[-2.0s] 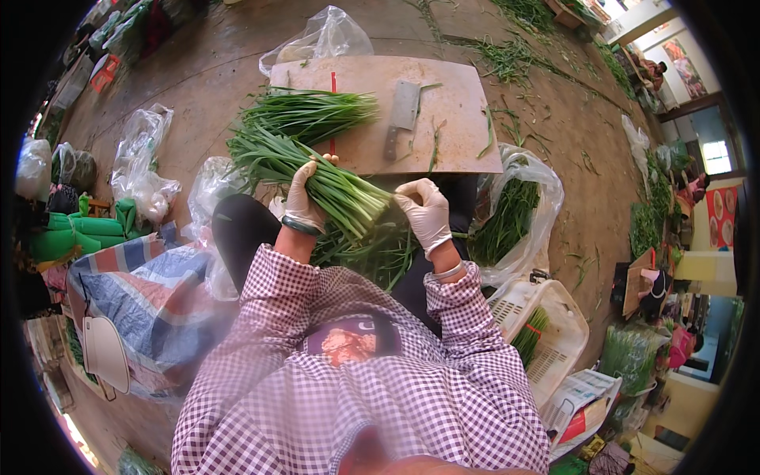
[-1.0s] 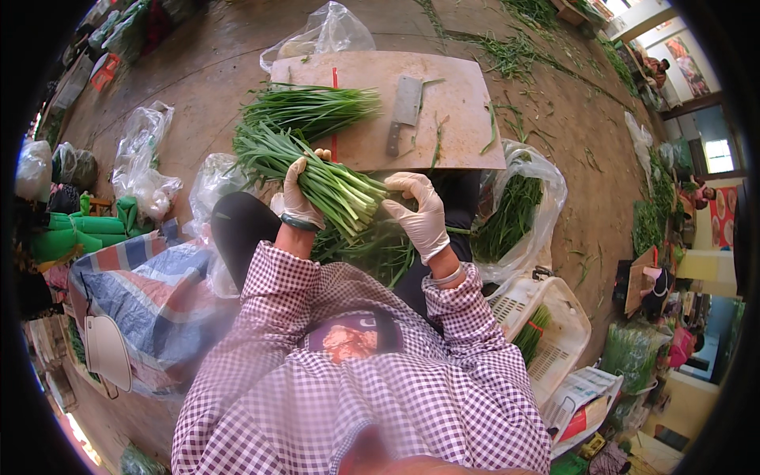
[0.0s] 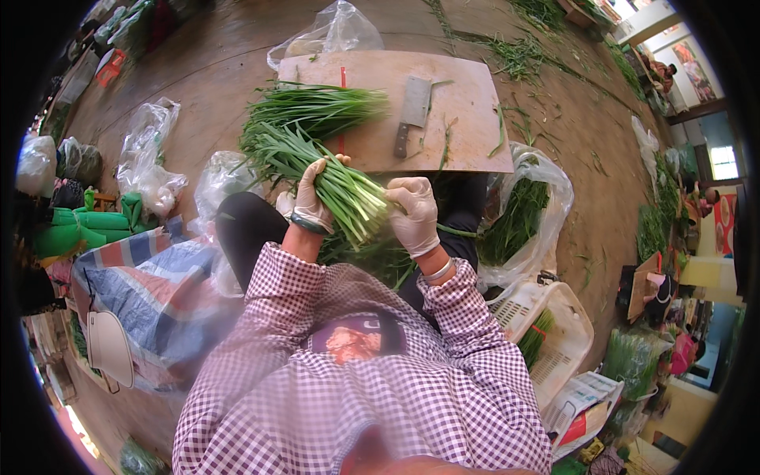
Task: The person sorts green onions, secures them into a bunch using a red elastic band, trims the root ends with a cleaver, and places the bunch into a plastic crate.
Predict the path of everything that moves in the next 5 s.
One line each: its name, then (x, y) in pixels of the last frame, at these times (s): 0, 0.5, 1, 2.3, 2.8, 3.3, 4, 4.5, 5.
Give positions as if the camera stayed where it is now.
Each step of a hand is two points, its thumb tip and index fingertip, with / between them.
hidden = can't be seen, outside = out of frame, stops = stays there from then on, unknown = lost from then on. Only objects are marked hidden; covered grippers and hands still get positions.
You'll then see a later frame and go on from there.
bunch of green onions: (325, 178) (325, 174) (323, 177) (310, 160) (357, 154) (381, 163) (411, 176) (409, 178) (403, 180)
left hand: (321, 161)/(337, 156) (322, 159)/(335, 155) (313, 158)/(324, 152) (343, 175)/(344, 159) (379, 190)/(385, 181) (392, 213)/(396, 198) (403, 226)/(406, 209) (400, 222)/(402, 208) (396, 215)/(402, 204)
right hand: (390, 199)/(390, 196) (384, 199)/(394, 196) (424, 187)/(425, 185) (352, 235)/(372, 170) (366, 239)/(372, 225) (356, 257)/(359, 237) (365, 266)/(367, 250) (411, 184)/(410, 167) (426, 168)/(427, 166)

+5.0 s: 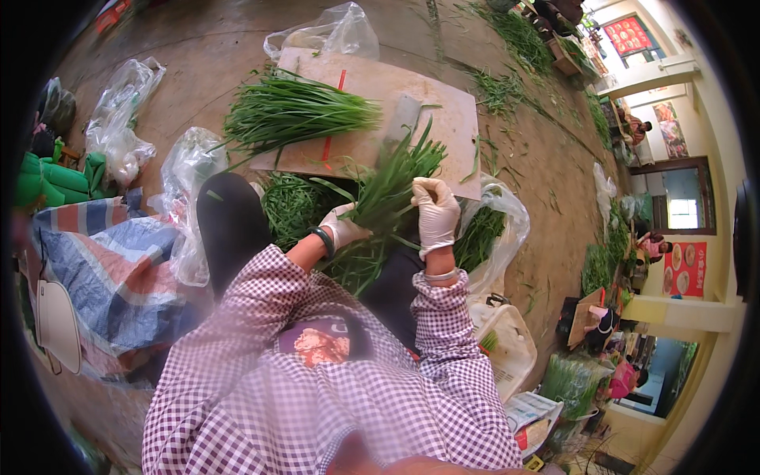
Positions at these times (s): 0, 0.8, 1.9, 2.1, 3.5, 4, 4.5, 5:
bunch of green onions: (382, 192) (379, 200) (370, 198) (372, 199) (375, 199) (369, 202) (376, 196) (378, 196)
left hand: (371, 225)/(377, 214) (356, 206)/(364, 204) (350, 215)/(343, 204) (350, 214)/(345, 204) (339, 206)/(343, 201) (341, 209)/(346, 204) (346, 213)/(343, 200) (350, 216)/(347, 200)
right hand: (414, 185)/(414, 184) (385, 185)/(394, 178) (398, 175)/(396, 169) (396, 164)/(396, 158) (416, 218)/(418, 214) (390, 192)/(385, 189) (414, 203)/(425, 194) (440, 196)/(438, 201)

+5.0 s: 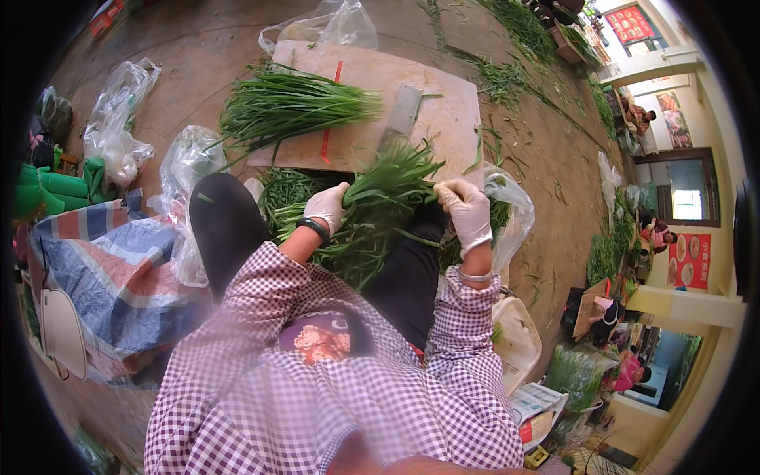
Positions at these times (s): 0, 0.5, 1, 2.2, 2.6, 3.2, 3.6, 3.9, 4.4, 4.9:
bunch of green onions: (378, 188) (375, 177) (378, 177) (369, 176) stops
left hand: (349, 209)/(346, 193) (361, 219)/(362, 205) (364, 226)/(367, 211) (361, 218)/(359, 204) unknown
right hand: (441, 187)/(439, 192) (433, 201)/(436, 198) (420, 175)/(428, 172) (393, 175)/(395, 169) (391, 179)/(393, 173) (384, 179)/(387, 170) (430, 183)/(432, 182) (427, 195)/(431, 192) (402, 198)/(405, 189) (426, 205)/(429, 192)

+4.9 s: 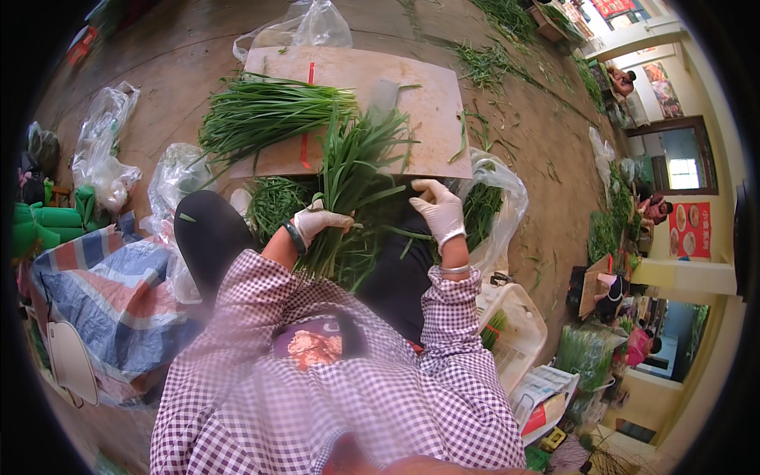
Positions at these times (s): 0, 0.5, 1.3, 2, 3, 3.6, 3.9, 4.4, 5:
bunch of green onions: (349, 176) (362, 184) (309, 161) (318, 159) (393, 149) (434, 87) (430, 89) (409, 155) (496, 97)
left hand: (349, 222)/(352, 215) (353, 230)/(353, 221) (341, 194)/(336, 184) (342, 197)/(344, 190) (423, 166)/(428, 171) (394, 199)/(396, 199) (389, 215)/(395, 206) (374, 206)/(378, 205) (383, 204)/(386, 202)
right hand: (412, 200)/(414, 186) (426, 200)/(421, 198) (330, 243)/(339, 217) (324, 255)/(326, 226) (438, 209)/(434, 200) (454, 128)/(459, 118) (456, 119)/(461, 118) (459, 184)/(460, 170) (466, 141)/(467, 144)

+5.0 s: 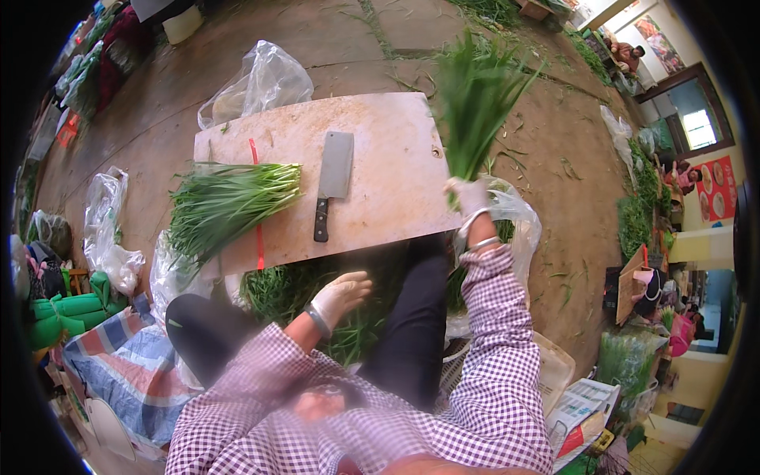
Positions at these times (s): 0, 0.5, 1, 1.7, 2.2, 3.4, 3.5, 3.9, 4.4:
bunch of green onions: (473, 116) (384, 185) (365, 195) (358, 203) (355, 202) (365, 205) (365, 206) (348, 208) (351, 212)
small bunch of green onions: hidden hidden hidden hidden hidden hidden hidden (396, 207) (436, 148)
left hand: (356, 282)/(364, 274) (381, 228)/(397, 233) (385, 239)/(393, 242) (346, 237)/(373, 241) (343, 238)/(365, 242) (365, 256)/(366, 258) (365, 256)/(367, 260) (357, 256)/(363, 257) (355, 263)/(363, 263)
right hand: (447, 182)/(448, 184) (389, 246)/(385, 237) (388, 257)/(400, 230) (401, 249)/(402, 249) (379, 293)/(381, 287) (374, 266)/(372, 258) (373, 266)/(372, 260) (392, 257)/(392, 253) (415, 206)/(417, 201)

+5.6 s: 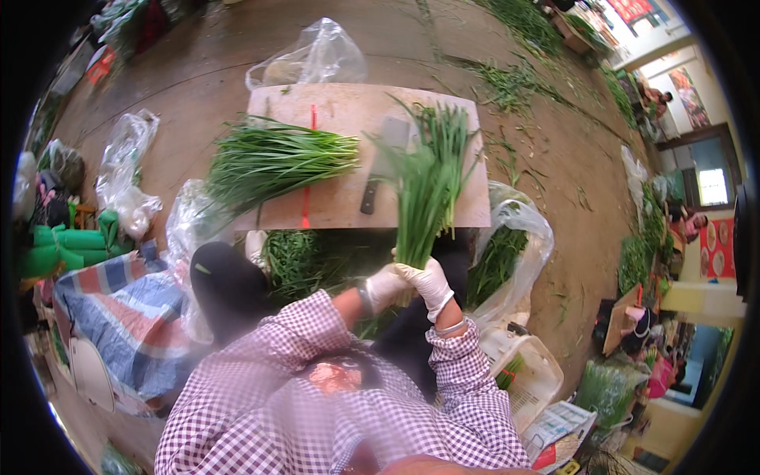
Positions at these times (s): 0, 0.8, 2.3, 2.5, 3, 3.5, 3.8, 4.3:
bunch of green onions: (420, 208) (279, 200) hidden hidden hidden hidden hidden hidden
left hand: (421, 282)/(424, 277) (319, 203)/(329, 202) (303, 168)/(318, 138) (300, 174)/(314, 138) (317, 190)/(316, 130) (315, 180)/(317, 137) (314, 174)/(314, 146) (313, 174)/(317, 144)
right hand: (399, 266)/(399, 253) (355, 247)/(358, 221) (354, 139)/(354, 128) (344, 149)/(357, 125) (323, 151)/(326, 131) (324, 170)/(326, 142) (324, 161)/(327, 147) (377, 124)/(363, 115)

